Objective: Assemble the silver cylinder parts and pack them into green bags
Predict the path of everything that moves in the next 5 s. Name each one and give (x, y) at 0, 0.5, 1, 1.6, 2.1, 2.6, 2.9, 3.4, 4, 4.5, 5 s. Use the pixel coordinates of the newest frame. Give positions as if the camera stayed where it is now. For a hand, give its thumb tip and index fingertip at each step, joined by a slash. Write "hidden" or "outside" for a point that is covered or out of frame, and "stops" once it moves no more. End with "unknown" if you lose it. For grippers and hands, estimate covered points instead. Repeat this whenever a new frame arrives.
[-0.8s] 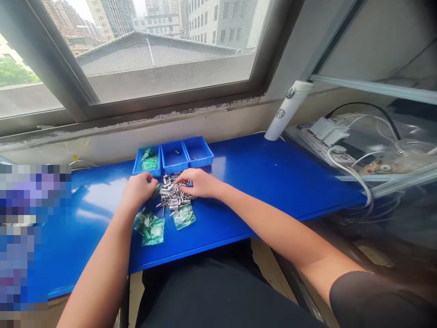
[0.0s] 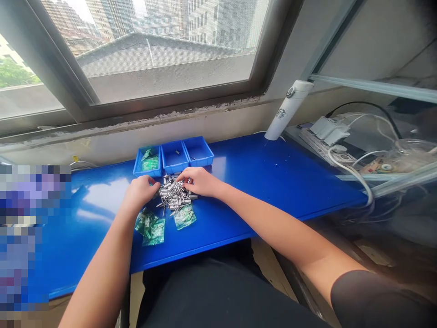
small green plastic bag: hidden hidden (168, 181) (173, 177) (173, 176) (173, 170) (173, 165) (173, 169) stops
left hand: (159, 185)/(156, 187) (158, 181)/(157, 186) (167, 174)/(165, 175) (168, 172)/(165, 166) (164, 176)/(164, 177) (166, 175)/(168, 173) (166, 175)/(168, 174) (170, 176)/(165, 166) (167, 173)/(166, 173) (162, 174)/(166, 171) (166, 173)/(158, 158)
right hand: (185, 184)/(177, 184) (186, 183)/(176, 184) (180, 184)/(174, 181) (180, 175)/(176, 176) (180, 171)/(178, 172) (180, 171)/(177, 169) (181, 171)/(180, 170) stops

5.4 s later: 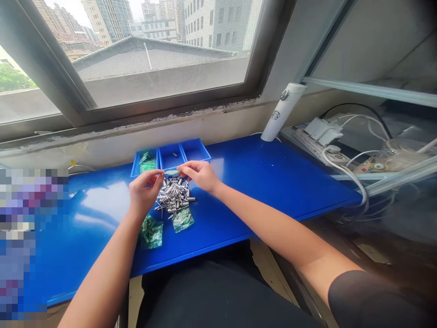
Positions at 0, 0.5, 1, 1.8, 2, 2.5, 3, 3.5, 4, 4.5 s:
small green plastic bag: (171, 172) (171, 174) (172, 175) (171, 173) (171, 169) (172, 173) (173, 180) (170, 169) (148, 161) (139, 157)
left hand: (163, 176)/(164, 174) (164, 178)/(165, 176) (165, 178)/(161, 164) (164, 178)/(164, 177) (163, 178)/(164, 176) (164, 177)/(160, 172) (168, 180)/(168, 179) (164, 178)/(164, 176) (145, 169)/(142, 168) (137, 167)/(133, 165)
right hand: (179, 168)/(176, 171) (177, 176)/(182, 173) (177, 174)/(180, 167) (179, 173)/(178, 172) (179, 172)/(178, 171) (177, 174)/(182, 165) (174, 178)/(178, 171) (174, 179)/(176, 173) (177, 175)/(175, 170) (179, 174)/(177, 167)

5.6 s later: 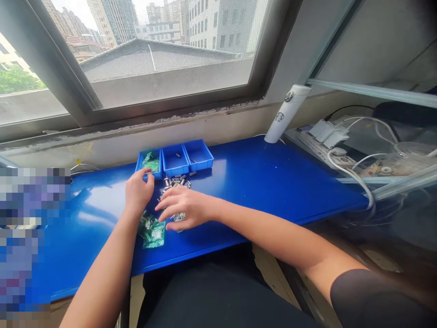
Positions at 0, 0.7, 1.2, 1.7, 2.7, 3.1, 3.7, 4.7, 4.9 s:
small green plastic bag: (155, 235) (152, 227) (182, 182) (172, 174) (173, 173) (173, 172) (174, 175) (168, 165) (168, 164)
left hand: (150, 174)/(152, 170) (148, 171)/(152, 169) (165, 177)/(167, 175) (167, 177)/(165, 179) (169, 179)/(161, 166) (166, 178)/(165, 177) (168, 179)/(165, 172) (170, 180)/(168, 180) (170, 180)/(169, 180)
right hand: (166, 227)/(161, 223) (162, 224)/(159, 226) (179, 172)/(179, 170) (176, 176)/(176, 171) (180, 173)/(185, 170) (181, 171)/(180, 170) (180, 173)/(183, 167) (177, 177)/(177, 176) (178, 177)/(177, 178)

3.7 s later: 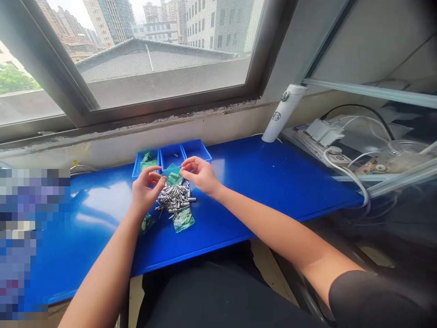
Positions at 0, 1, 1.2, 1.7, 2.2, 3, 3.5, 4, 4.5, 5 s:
small green plastic bag: (172, 175) (165, 165) (166, 165) (170, 172) (170, 174) (159, 165) (137, 164) (148, 166) stops
left hand: (166, 179)/(163, 172) (168, 181)/(166, 181) (168, 180)/(167, 181) (168, 181)/(164, 183) (163, 179)/(164, 176) (154, 172)/(152, 167) (135, 166)/(134, 171) (94, 168)/(88, 170) (86, 184)/(68, 181) (138, 165)/(139, 167)
right hand: (178, 173)/(181, 167) (175, 177)/(175, 176) (176, 177)/(176, 178) (176, 173)/(177, 170) (178, 174)/(174, 169) (175, 179)/(170, 166) (176, 180)/(173, 180) (176, 182)/(173, 183) (175, 184)/(172, 185) (170, 208)/(168, 206)

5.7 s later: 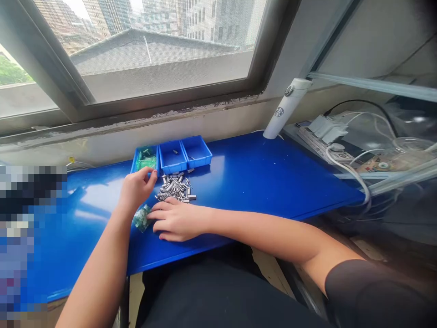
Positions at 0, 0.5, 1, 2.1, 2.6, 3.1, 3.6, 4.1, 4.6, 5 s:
small green plastic bag: (141, 219) (149, 224) (163, 247) (173, 177) (171, 178) (174, 177) (172, 177) (171, 173) stops
left hand: (156, 173)/(155, 176) (152, 171)/(151, 175) (153, 174)/(153, 177) (164, 179)/(165, 178) (165, 180)/(164, 181) (165, 179)/(165, 182) (166, 178)/(166, 178) (164, 177)/(165, 174) (165, 177)/(165, 174) (167, 178)/(159, 170)
right hand: (159, 238)/(157, 231) (157, 231)/(156, 227) (170, 267)/(162, 245) (174, 175)/(172, 173) (174, 177)/(172, 174) (176, 171)/(176, 171) (176, 170)/(177, 171) (175, 168)/(175, 171) (176, 175)/(179, 170) (176, 173)/(178, 169)

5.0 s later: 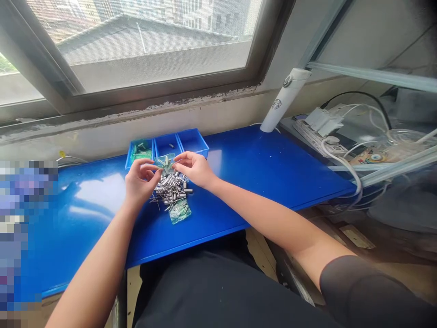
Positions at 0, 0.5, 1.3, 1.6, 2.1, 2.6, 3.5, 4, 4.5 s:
small green plastic bag: (165, 164) (164, 167) (166, 166) (166, 167) (167, 168) (167, 163) (167, 173) stops
left hand: (163, 172)/(155, 164) (159, 173)/(158, 171) (156, 170)/(158, 166) (160, 171)/(156, 168) (160, 172)/(158, 170) stops

